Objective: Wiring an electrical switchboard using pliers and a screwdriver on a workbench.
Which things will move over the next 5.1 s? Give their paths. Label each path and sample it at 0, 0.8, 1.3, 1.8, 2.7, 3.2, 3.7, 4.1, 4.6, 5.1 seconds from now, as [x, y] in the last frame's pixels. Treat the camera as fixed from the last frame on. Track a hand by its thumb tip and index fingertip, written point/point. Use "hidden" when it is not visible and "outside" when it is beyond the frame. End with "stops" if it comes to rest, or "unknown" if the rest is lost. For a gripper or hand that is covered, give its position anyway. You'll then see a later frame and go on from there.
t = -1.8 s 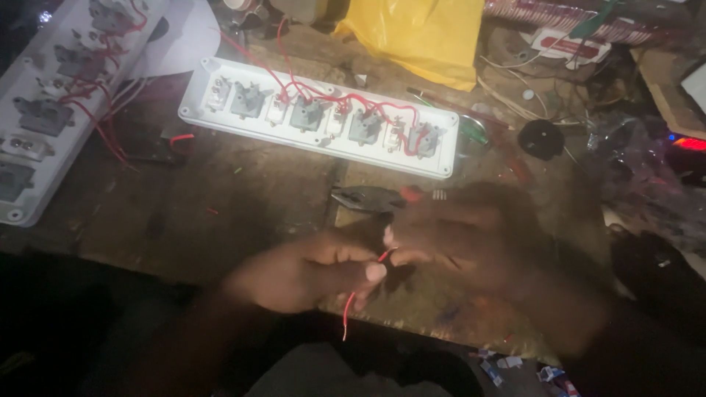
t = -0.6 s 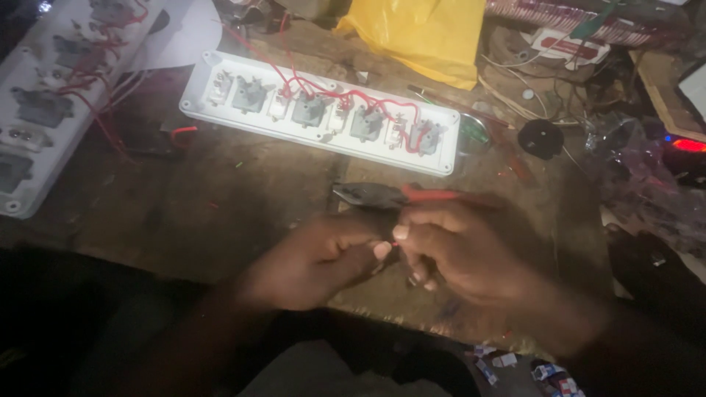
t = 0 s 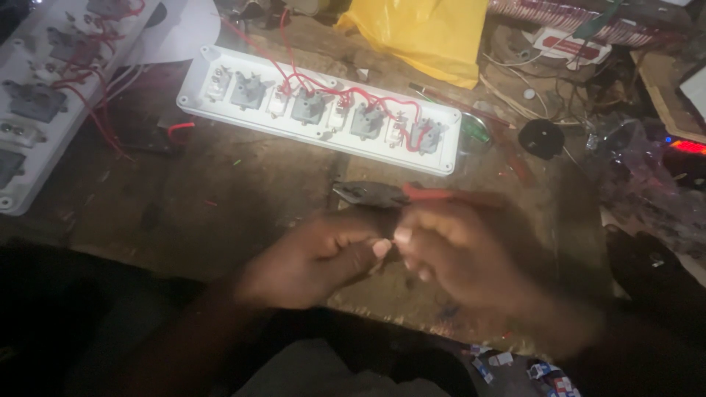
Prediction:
left hand: [388, 248]/[388, 265] [390, 251]/[404, 270] [387, 250]/[393, 264] [387, 250]/[386, 260] [392, 252]/[368, 268] [401, 263]/[399, 259] [389, 260]/[375, 272] [392, 261]/[379, 270] [392, 257]/[390, 263] [391, 262]/[377, 265]
right hand: [398, 239]/[404, 234] [404, 233]/[403, 254] [412, 242]/[406, 234] [423, 221]/[416, 229] [408, 237]/[410, 228] [393, 241]/[419, 239] [414, 225]/[407, 226] [412, 237]/[406, 232] [407, 248]/[402, 240] [405, 245]/[407, 239]

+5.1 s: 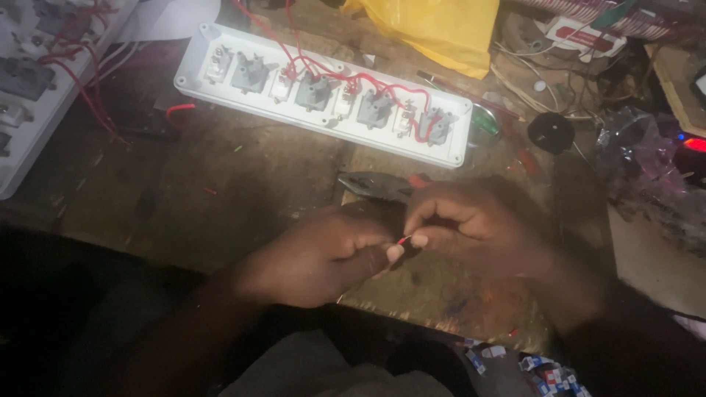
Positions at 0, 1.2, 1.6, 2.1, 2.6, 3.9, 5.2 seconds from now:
short red wire piece: [402, 240] [402, 241] [405, 241] [389, 248] [364, 192] [373, 230] [359, 207]
left hand: [399, 257]/[383, 260] [397, 259]/[387, 262] [403, 257]/[389, 263] [398, 248]/[398, 256] [370, 200]/[376, 205] [396, 241]/[406, 222] [386, 228]/[406, 225]
right hand: [411, 239]/[413, 233] [413, 235]/[412, 230] [412, 242]/[411, 229] [421, 216]/[422, 208] [422, 225]/[422, 201] [421, 208]/[427, 204] [407, 223]/[409, 209]

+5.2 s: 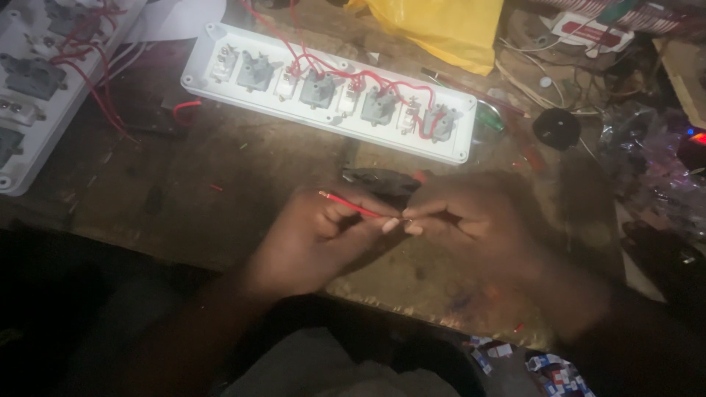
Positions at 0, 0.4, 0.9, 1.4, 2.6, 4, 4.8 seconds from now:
short red wire piece: [360, 208] [363, 214] [362, 205] [382, 177] [361, 9] [384, 72] hidden
white four-socket switchboard: [330, 94] [330, 94] [330, 94] [330, 94] [330, 94] [346, 123] [335, 123]
green-handled screwdriver: [475, 106] [475, 106] [475, 106] [475, 106] [475, 106] [457, 71] [440, 62]
left hand: [386, 229]/[406, 226] [390, 234]/[404, 229] [389, 229]/[404, 227] [389, 191]/[394, 189] [348, 30]/[357, 10] [363, 81]/[362, 73] [373, 89]/[367, 72]
right hand: [407, 225]/[409, 211] [407, 223]/[416, 215] [409, 224]/[413, 206] [427, 202]/[428, 196] [497, 117]/[506, 96] [445, 76]/[476, 7] [418, 64]/outside

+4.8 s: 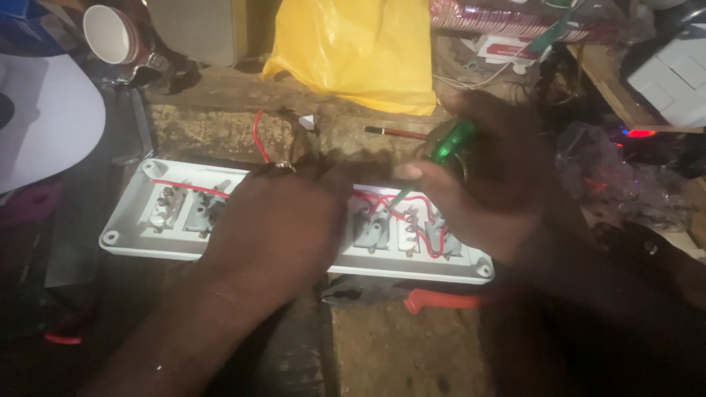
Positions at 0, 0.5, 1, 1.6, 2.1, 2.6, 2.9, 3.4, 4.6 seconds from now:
green-handled screwdriver: [430, 164] [424, 168] [422, 161] [414, 168] [412, 172] [415, 168] [420, 171] [417, 160] [419, 167]
left hand: [359, 212]/[339, 182] [345, 211]/[340, 177] [337, 200]/[338, 182] [340, 197]/[331, 185] [343, 194]/[352, 176] [343, 193]/[343, 177] [344, 193]/[334, 180] [350, 197]/[336, 185] [347, 204]/[351, 184]
right hand: [408, 176]/[452, 104] [403, 177]/[422, 121] [404, 156]/[424, 121] [430, 160]/[433, 156] [411, 173]/[420, 176] [422, 169]/[428, 159] [442, 162]/[435, 157] [409, 169]/[417, 152] [417, 162]/[431, 149]

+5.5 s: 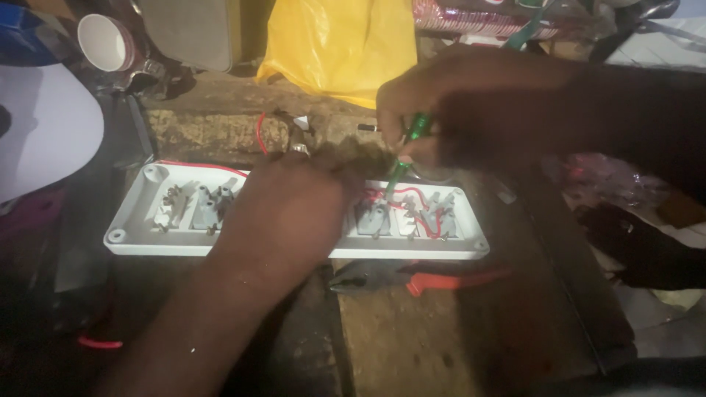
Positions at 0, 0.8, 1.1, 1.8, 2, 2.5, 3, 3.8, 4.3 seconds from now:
white four-socket switchboard: [298, 213] [299, 214] [301, 215] [305, 219] [303, 220] [310, 223] [315, 229] [341, 221] [342, 237]
green-handled screwdriver: [405, 158] [403, 156] [402, 160] [410, 162] [413, 158] [409, 163] [412, 151] [428, 141] [415, 151]
left hand: [350, 197]/[354, 177] [353, 208]/[350, 202] [362, 204]/[358, 197] [353, 208]/[364, 195] [354, 211]/[363, 197] [366, 205]/[377, 190] [367, 219]/[377, 202] [370, 218]/[382, 203] [381, 218]/[389, 202]
right hand: [409, 155]/[412, 151] [407, 158]/[410, 137] [399, 162]/[403, 144] [406, 154]/[426, 148] [430, 154]/[429, 154] [437, 155]/[431, 154] [400, 157]/[393, 131] [414, 149]/[400, 100] [402, 155]/[382, 112]

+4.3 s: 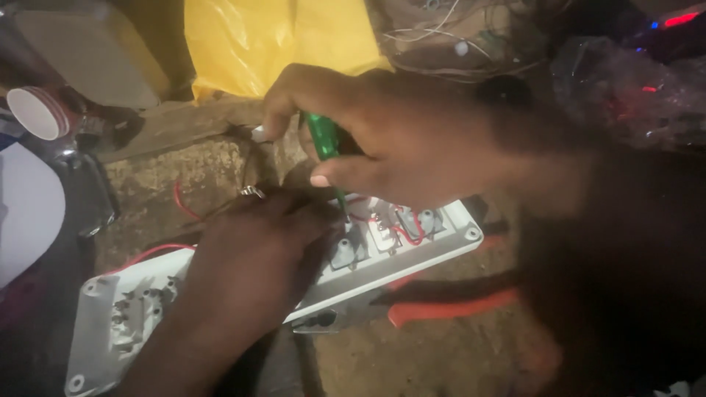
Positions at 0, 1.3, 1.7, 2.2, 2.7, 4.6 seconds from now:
white four-socket switchboard: [278, 278] [274, 284] [254, 289] [247, 282] [247, 281] [238, 278]
green-handled screwdriver: [332, 168] [344, 213] [337, 213] [328, 212] hidden hidden
left hand: [326, 242]/[332, 222] [325, 248]/[333, 227] [319, 243]/[320, 227] [321, 231]/[319, 218] [323, 234]/[322, 220] [314, 227]/[311, 214]
right hand: [316, 177]/[276, 128] [375, 178]/[378, 159] [410, 204]/[411, 188] [464, 98]/[478, 137] [365, 183]/[379, 167] unknown

